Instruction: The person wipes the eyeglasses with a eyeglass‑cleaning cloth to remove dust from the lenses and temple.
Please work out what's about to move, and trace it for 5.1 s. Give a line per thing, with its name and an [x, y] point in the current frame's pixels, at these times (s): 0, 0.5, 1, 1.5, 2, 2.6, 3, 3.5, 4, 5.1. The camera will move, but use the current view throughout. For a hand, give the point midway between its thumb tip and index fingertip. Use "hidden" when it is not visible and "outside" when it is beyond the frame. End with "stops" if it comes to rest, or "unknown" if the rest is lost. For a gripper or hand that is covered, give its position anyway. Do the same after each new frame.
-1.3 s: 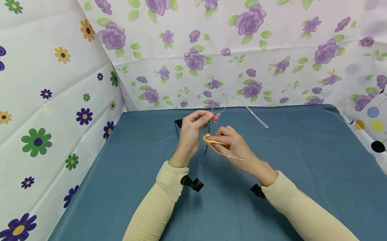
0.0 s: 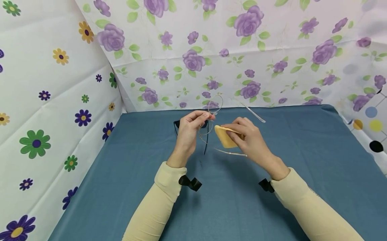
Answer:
thin metal-framed eyeglasses: [213, 114] [213, 113] [216, 114] [214, 113] [218, 116] [218, 118] [219, 119] [221, 118] [224, 115] [230, 114]
yellow cleaning cloth: [227, 137] [223, 141] [214, 150] [223, 135] [212, 130] [212, 132] [223, 128] [247, 126] [263, 120] [267, 129]
left hand: [208, 114] [208, 114] [210, 114] [208, 114] [210, 116] [211, 117] [213, 119] [215, 120] [216, 118] [224, 115]
right hand: [221, 130] [218, 133] [210, 140] [220, 128] [207, 134] [208, 137] [221, 132] [244, 118] [259, 112] [261, 121]

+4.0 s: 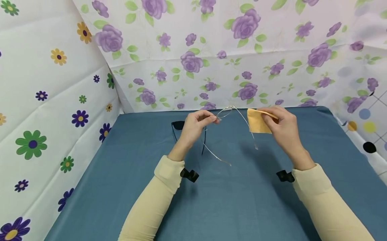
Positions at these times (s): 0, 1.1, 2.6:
thin metal-framed eyeglasses: [221, 116] [228, 116] [229, 121]
yellow cleaning cloth: [259, 121] [264, 130] [259, 151]
left hand: [214, 119] [221, 117] [222, 121]
right hand: [256, 113] [258, 122] [253, 142]

